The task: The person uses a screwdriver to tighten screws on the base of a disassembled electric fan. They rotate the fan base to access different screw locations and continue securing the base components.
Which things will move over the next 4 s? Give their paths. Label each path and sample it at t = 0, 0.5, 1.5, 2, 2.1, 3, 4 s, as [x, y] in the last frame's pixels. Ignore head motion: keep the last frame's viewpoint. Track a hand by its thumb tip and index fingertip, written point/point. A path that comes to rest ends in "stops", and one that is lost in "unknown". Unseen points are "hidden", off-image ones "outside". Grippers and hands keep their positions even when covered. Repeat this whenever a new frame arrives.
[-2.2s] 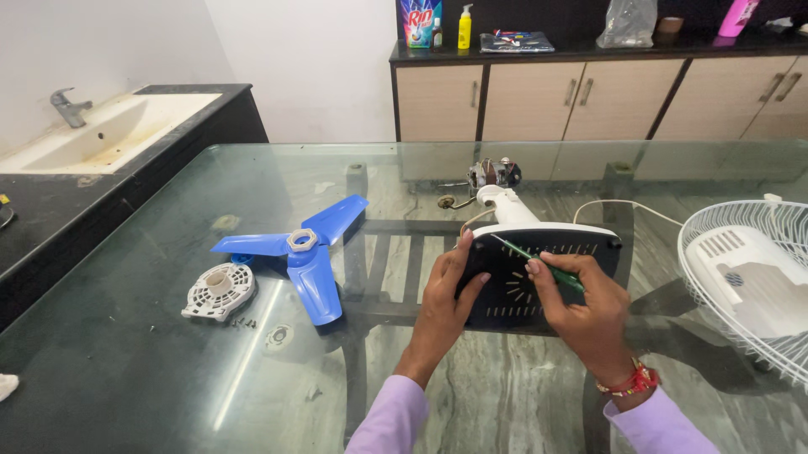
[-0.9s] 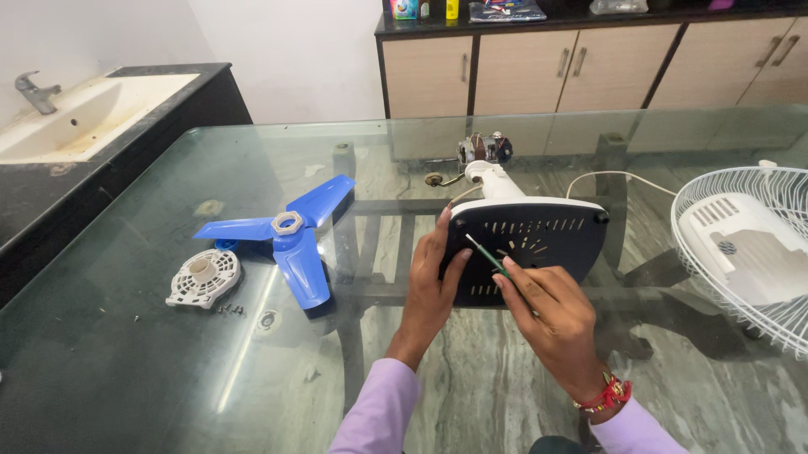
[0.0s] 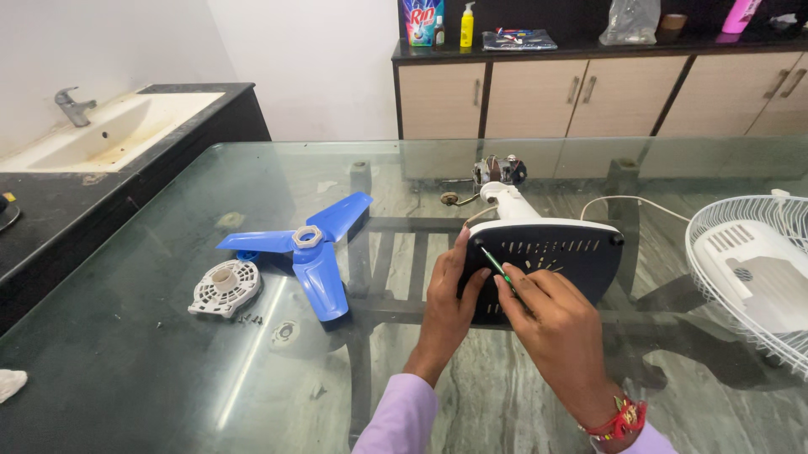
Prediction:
green screwdriver: [506, 276] [514, 276] hidden hidden hidden [532, 310] [509, 277]
left hand: [482, 272]/[463, 225] [485, 275]/[460, 227] [507, 300]/[511, 289] [509, 304]/[514, 303] [503, 300]/[508, 301] [401, 267]/[375, 233] [484, 276]/[468, 227]
right hand: [500, 289]/[506, 267] [507, 278]/[513, 263] [522, 316]/[519, 296] [535, 321]/[519, 302] [538, 323]/[518, 297] [527, 317]/[529, 294] [511, 286]/[508, 280]

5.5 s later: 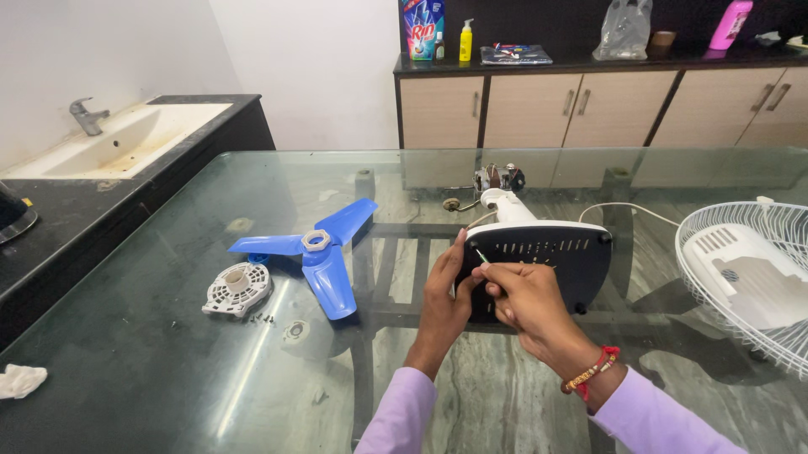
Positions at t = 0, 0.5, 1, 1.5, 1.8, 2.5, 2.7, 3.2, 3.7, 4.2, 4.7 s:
green screwdriver: [492, 270] [491, 267] [508, 282] [491, 270] [496, 276] [500, 281] [501, 282] [495, 276] [485, 265] [501, 284] [490, 269]
right hand: [488, 269]/[477, 278] [491, 279]/[498, 283] [503, 267]/[492, 280] [490, 270]/[471, 278] [490, 277]/[496, 288] [500, 268]/[480, 278] [502, 268]/[481, 278] [497, 265]/[475, 273] [482, 276]/[495, 281] [494, 268]/[485, 281] [487, 267]/[469, 272]

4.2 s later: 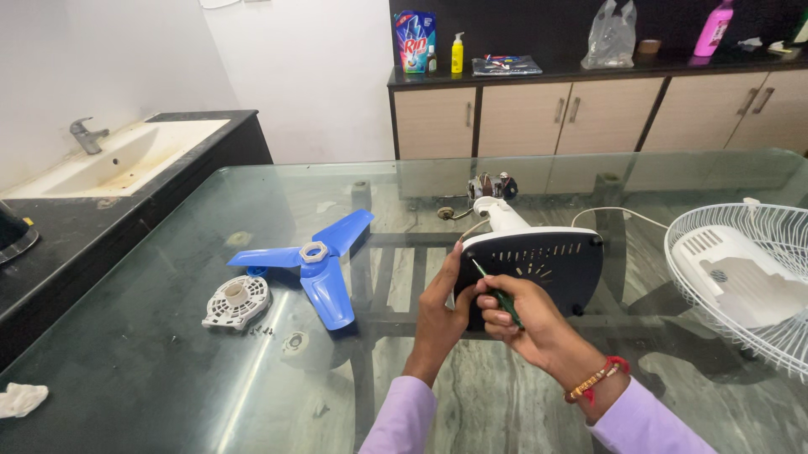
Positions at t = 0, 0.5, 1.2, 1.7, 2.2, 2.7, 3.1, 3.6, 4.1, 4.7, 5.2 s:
green screwdriver: [499, 295] [487, 280] [502, 294] [491, 282] [489, 280] [491, 281] [499, 296] [488, 276] [497, 287] [488, 279] [482, 273]
right hand: [491, 279]/[483, 292] [484, 278]/[466, 284] [498, 277]/[485, 292] [488, 276]/[470, 284] [485, 276]/[486, 294] [496, 280]/[484, 299] [493, 278]/[479, 289] [487, 282]/[487, 301] [497, 274]/[480, 294] [488, 273]/[468, 276] [483, 283]/[493, 293]

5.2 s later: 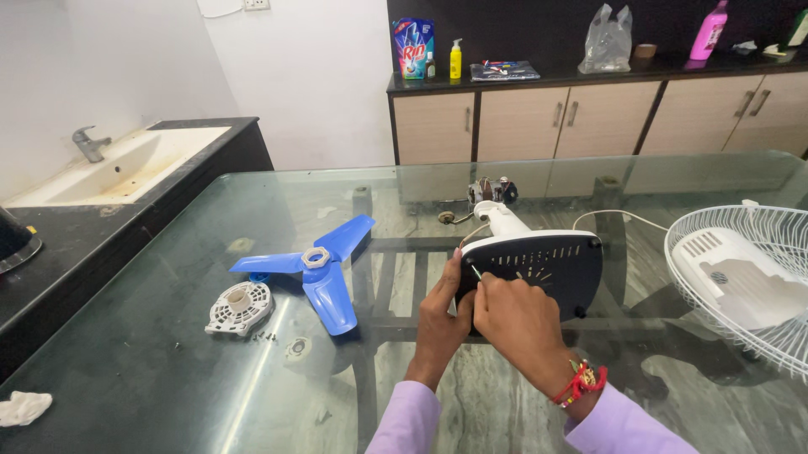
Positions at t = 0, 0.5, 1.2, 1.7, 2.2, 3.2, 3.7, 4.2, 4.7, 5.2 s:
green screwdriver: [482, 279] [496, 298] [486, 291] [493, 292] [488, 288] [493, 295] [492, 284] [501, 296] [491, 291] [488, 281]
right hand: [484, 289]/[493, 298] [497, 285]/[481, 290] [483, 295]/[491, 303] [497, 283]/[495, 294] [485, 285]/[473, 296] [493, 284]/[484, 289] [489, 280]/[473, 288] [499, 282]/[486, 302] [494, 280]/[488, 292] [488, 286]/[495, 296]

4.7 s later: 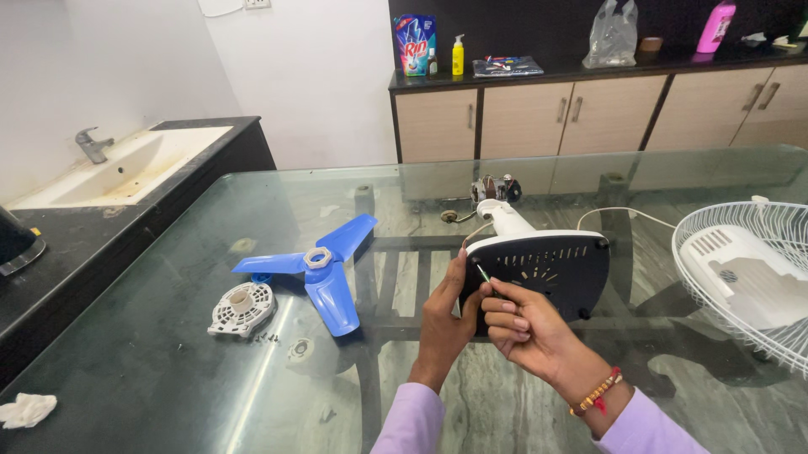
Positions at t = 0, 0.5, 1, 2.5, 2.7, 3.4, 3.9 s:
green screwdriver: [494, 289] [490, 279] [506, 301] [502, 300] [504, 297] [498, 288] [500, 302]
right hand: [496, 278]/[490, 290] [490, 284]/[498, 294] [497, 282]/[491, 294] [500, 284]/[484, 290] [501, 282]/[476, 282] [489, 283]/[490, 295] [495, 283]/[485, 297]

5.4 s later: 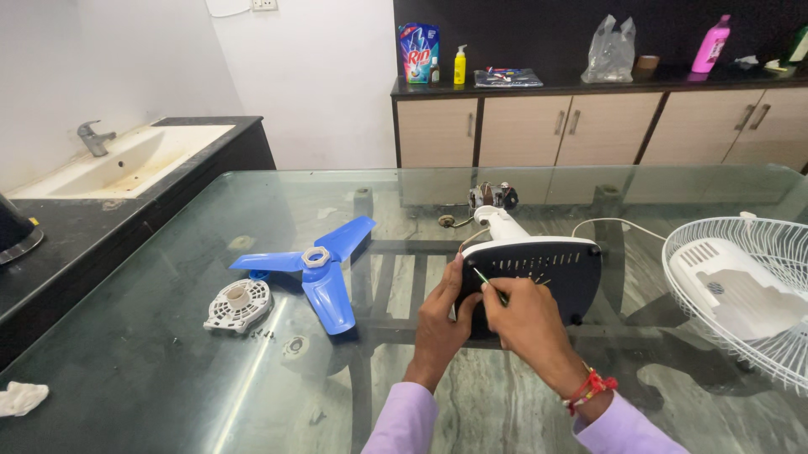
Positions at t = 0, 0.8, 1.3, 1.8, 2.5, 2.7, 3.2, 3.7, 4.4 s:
green screwdriver: [494, 289] [493, 292] [494, 288] [503, 305] [485, 280] [490, 285] [491, 294] [498, 304] [485, 282]
right hand: [488, 291]/[485, 309] [493, 287]/[480, 300] [492, 286]/[486, 302] [497, 284]/[488, 299] [484, 291]/[501, 300] [484, 286]/[495, 302] [492, 284]/[483, 294] [494, 286]/[480, 302] [485, 294]/[497, 301]

